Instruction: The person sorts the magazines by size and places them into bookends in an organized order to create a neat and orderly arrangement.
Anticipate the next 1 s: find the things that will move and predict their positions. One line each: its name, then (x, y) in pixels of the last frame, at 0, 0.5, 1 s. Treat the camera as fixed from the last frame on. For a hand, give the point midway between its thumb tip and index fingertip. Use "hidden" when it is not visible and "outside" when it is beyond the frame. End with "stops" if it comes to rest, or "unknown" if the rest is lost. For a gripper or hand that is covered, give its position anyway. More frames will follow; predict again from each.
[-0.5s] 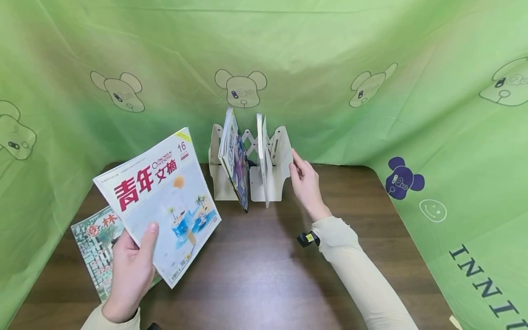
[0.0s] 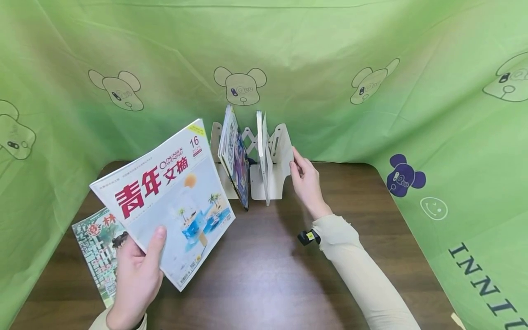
white and blue magazine with red title: (168, 202) (183, 197) (199, 190)
left hand: (177, 217) (192, 214) (207, 206)

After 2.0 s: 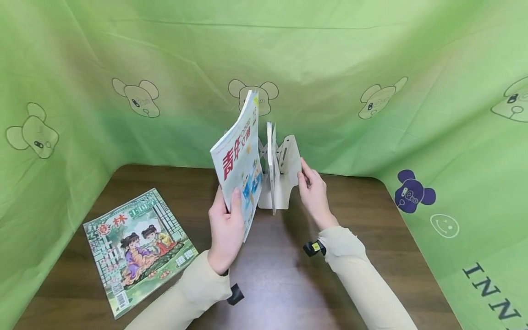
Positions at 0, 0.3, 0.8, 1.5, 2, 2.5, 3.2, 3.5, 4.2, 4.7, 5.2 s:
white and blue magazine with red title: (243, 166) (249, 154) (256, 155) (262, 158) (261, 158) (261, 158) (257, 158) (250, 155) (247, 159) (247, 169) (247, 169)
left hand: (252, 180) (260, 177) (267, 170) (273, 172) (272, 173) (274, 173) (274, 171) (273, 171) (273, 180) (267, 204) (228, 214)

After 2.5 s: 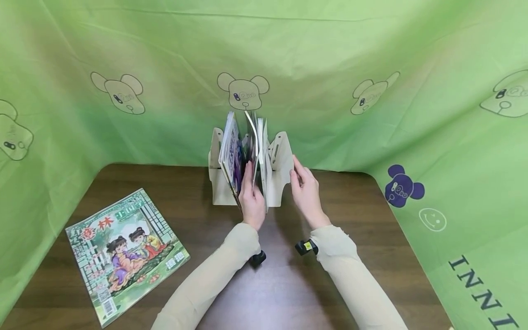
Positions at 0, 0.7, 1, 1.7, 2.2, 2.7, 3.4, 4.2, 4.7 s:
white and blue magazine with red title: (252, 156) (249, 156) (241, 153) (239, 157) (239, 168) stops
left hand: (266, 172) (267, 170) (265, 170) (266, 181) (260, 205) (220, 215) (163, 219) (118, 237) (101, 239)

